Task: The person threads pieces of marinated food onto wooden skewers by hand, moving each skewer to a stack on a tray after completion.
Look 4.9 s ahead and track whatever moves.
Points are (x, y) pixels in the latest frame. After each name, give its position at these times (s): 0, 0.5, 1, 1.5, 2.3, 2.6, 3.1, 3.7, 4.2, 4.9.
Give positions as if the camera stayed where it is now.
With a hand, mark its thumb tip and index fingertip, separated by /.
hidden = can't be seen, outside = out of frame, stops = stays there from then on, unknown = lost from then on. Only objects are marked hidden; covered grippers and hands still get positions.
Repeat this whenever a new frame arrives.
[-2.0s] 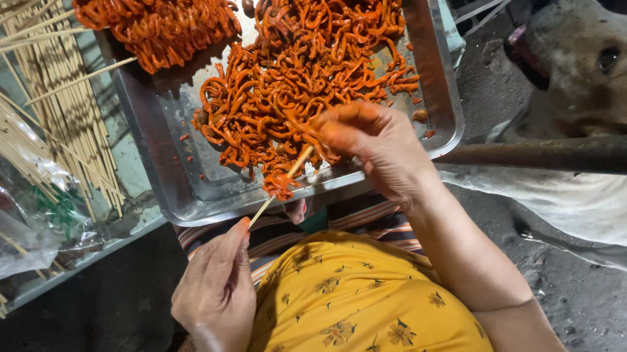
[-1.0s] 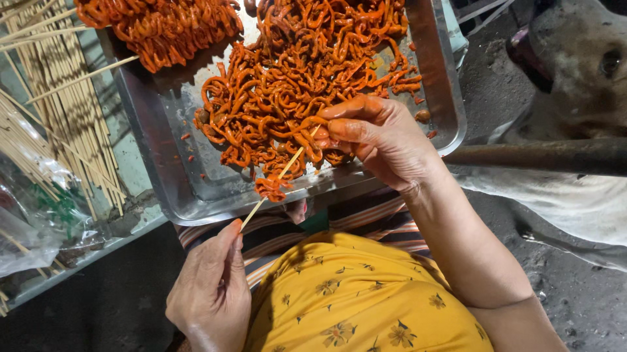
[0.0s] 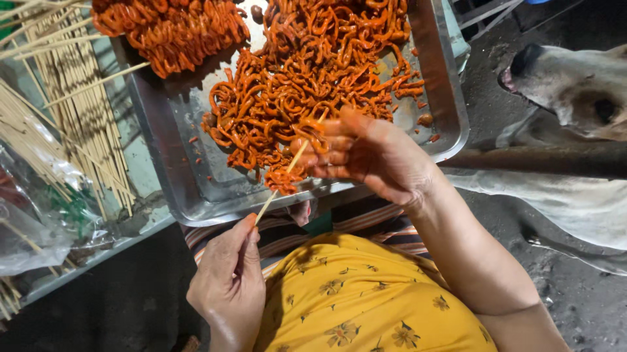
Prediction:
wooden skewer with orange marinated food: (287, 173) (283, 177) (278, 180) (283, 174) (283, 164) (290, 158) (241, 136) (256, 156) (257, 163) (287, 181)
orange marinated intestine strand: (312, 136) (318, 126) (321, 133) (308, 129) (290, 156) (289, 146) (242, 129) (259, 151) (260, 159) (290, 174)
left hand: (253, 229)/(245, 217) (253, 230)/(245, 219) (248, 232)/(241, 221) (255, 225)/(246, 211) (252, 219)/(247, 208) (258, 218)/(252, 205) (207, 208)/(204, 197) (224, 218)/(218, 207) (226, 226)/(221, 216) (248, 239)/(244, 225)
right hand: (347, 109)/(313, 128) (341, 113)/(333, 103) (337, 124)/(334, 108) (330, 114)/(308, 107) (335, 125)/(292, 120) (295, 167)/(289, 143) (369, 147)/(362, 120) (396, 100)/(391, 93) (395, 102)/(405, 93) (366, 120)/(359, 110)

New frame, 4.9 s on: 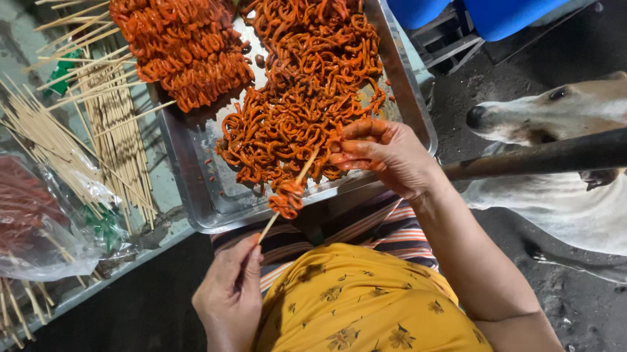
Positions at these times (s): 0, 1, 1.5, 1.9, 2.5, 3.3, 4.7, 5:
wooden skewer with orange marinated food: (288, 197) (291, 201) (292, 192) (290, 190) (295, 194) (235, 191) stops
short orange marinated intestine strand: (331, 145) (324, 154) (300, 179) (295, 183) (300, 186) (238, 182) stops
left hand: (256, 249)/(252, 236) (256, 254)/(251, 240) (257, 247)/(254, 234) (256, 246)/(252, 235) (260, 250)/(255, 238) (210, 250)/(203, 240) stops
right hand: (354, 143)/(348, 134) (335, 155)/(331, 146) (316, 187)/(307, 176) (368, 133)/(354, 123) (327, 191)/(312, 170) (343, 165)/(327, 151) (357, 136)/(353, 121) (366, 130)/(377, 118)

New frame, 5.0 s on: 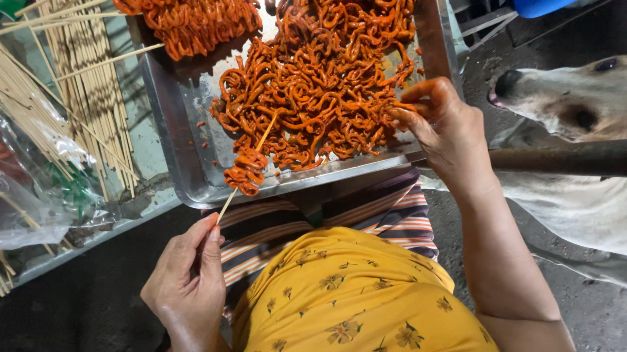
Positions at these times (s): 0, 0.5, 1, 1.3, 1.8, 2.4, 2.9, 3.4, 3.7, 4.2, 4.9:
wooden skewer with orange marinated food: (249, 167) (273, 173) (306, 172) (305, 173) (304, 174) (304, 174) (301, 175) (303, 175) (305, 172) (302, 172) (298, 171)
short orange marinated intestine strand: (252, 158) (279, 164) hidden hidden hidden hidden hidden hidden hidden hidden hidden
long orange marinated intestine strand: (391, 116) (391, 115) (356, 125) (352, 126) (351, 127) (351, 134) (346, 136) (347, 143) (340, 134) (333, 127) (333, 134)
left hand: (216, 229)/(209, 215) (230, 227)/(226, 216) (262, 226)/(257, 210) (262, 226)/(258, 211) (257, 231)/(253, 212) (254, 236)/(252, 217) (256, 235)/(251, 215) (252, 234)/(252, 212) (257, 229)/(256, 214) stops
right hand: (399, 110)/(413, 97) (396, 117)/(405, 101) (370, 107)/(361, 98) (365, 110)/(356, 102) (367, 112)/(358, 102) (361, 120)/(359, 108) (364, 122)/(359, 114) (360, 134)/(352, 125) (359, 132)/(353, 115) (364, 116)/(343, 113) (358, 125)/(346, 115)

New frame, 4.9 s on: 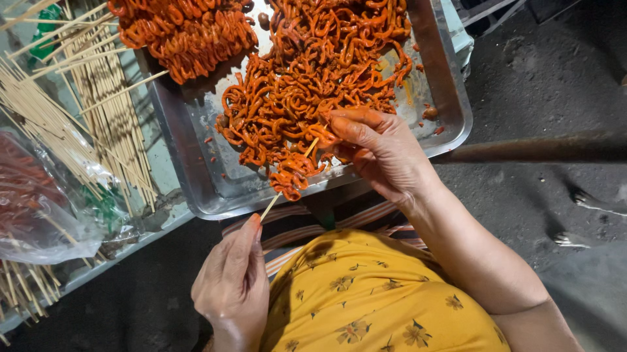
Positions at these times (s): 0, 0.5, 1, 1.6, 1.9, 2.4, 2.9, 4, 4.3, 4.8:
wooden skewer with orange marinated food: (292, 175) (293, 179) (290, 180) (289, 182) (290, 182) (288, 180) (296, 175) (302, 158) (305, 155) (298, 157)
long orange marinated intestine strand: (324, 136) (323, 142) (325, 139) (322, 141) (322, 142) (323, 140) (323, 139) (315, 135) (321, 132) (311, 134)
left hand: (257, 231)/(251, 217) (250, 242)/(249, 223) (254, 236)/(246, 224) (250, 237)/(243, 225) (252, 236)/(243, 224) (251, 232)/(244, 219) (259, 228)/(253, 217) (268, 220)/(261, 208) (272, 219)/(264, 205) (267, 217)/(261, 204)
right hand: (348, 124)/(336, 115) (344, 134)/(337, 127) (354, 106)/(342, 108) (348, 129)/(335, 117) (347, 130)/(342, 117) (344, 134)/(337, 121) (337, 133)/(332, 125) (307, 157)/(304, 125) (298, 172)/(294, 138) (338, 109)/(312, 103)

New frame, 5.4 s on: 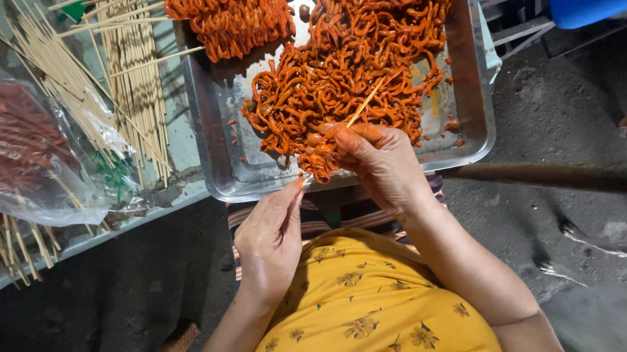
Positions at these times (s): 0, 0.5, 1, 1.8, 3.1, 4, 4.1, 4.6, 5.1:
wooden skewer with orange marinated food: (338, 138) (346, 137) (339, 144) (293, 111) (284, 107) (291, 104) stops
long orange marinated intestine strand: (328, 144) (337, 145) (340, 142) (291, 116) (283, 109) hidden hidden hidden hidden
left hand: (300, 197)/(297, 181) (303, 193)/(301, 181) (293, 184)/(293, 175) (262, 164)/(260, 156) (256, 161)/(253, 154) (264, 161)/(259, 154) stops
right hand: (344, 134)/(330, 131) (337, 147)/(333, 128) (368, 152)/(360, 119) (390, 157)/(386, 140) (372, 121)/(376, 96) (405, 91)/(416, 35) (392, 84)/(399, 16) (389, 80)/(391, 41) (396, 101)/(377, 72)

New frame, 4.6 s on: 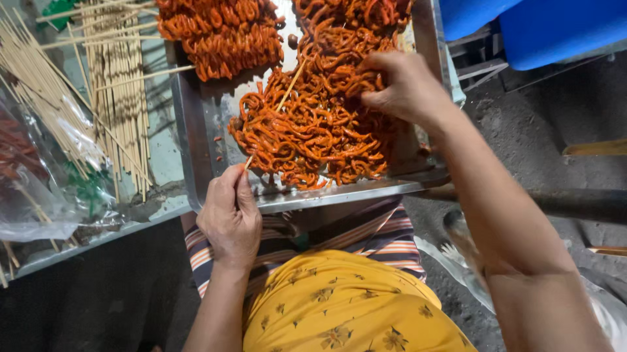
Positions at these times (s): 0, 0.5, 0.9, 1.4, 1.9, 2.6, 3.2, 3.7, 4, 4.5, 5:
wooden skewer with orange marinated food: (273, 119) (272, 116) (264, 117) (255, 120) (264, 116) (266, 115) (266, 117) (266, 118) (267, 113) stops
right hand: (361, 95)/(362, 59) (368, 116)/(351, 89) (360, 143)/(363, 130) (328, 161)/(330, 140) (357, 167)/(360, 153) (384, 162)/(376, 144) (406, 160)/(409, 140) (382, 143)/(386, 129) (398, 130)/(397, 110) (356, 150)/(357, 139) (343, 127)/(342, 118)

